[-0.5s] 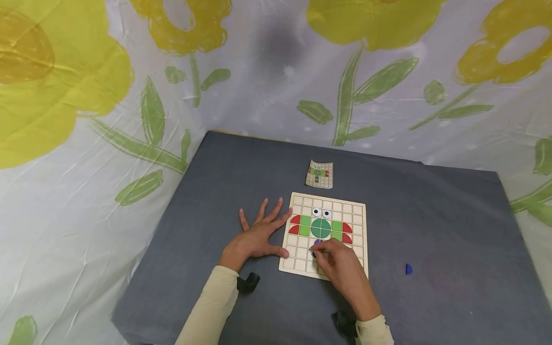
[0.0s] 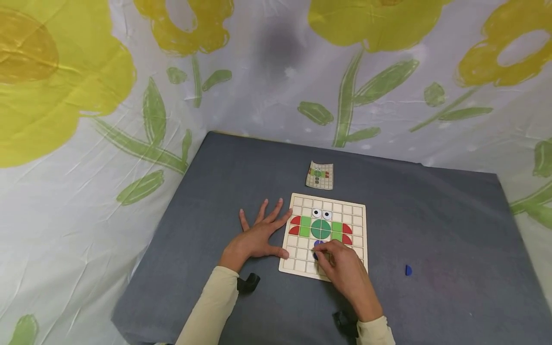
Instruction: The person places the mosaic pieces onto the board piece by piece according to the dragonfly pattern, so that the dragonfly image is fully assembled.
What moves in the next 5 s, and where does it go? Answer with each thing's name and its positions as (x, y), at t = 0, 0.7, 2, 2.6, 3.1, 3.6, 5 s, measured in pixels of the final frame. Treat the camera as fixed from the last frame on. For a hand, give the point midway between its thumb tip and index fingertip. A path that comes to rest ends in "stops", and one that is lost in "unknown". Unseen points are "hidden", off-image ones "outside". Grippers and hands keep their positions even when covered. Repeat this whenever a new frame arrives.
right hand: (308, 250) (307, 253) (331, 251) (394, 255) (403, 265) (399, 267) (321, 251)

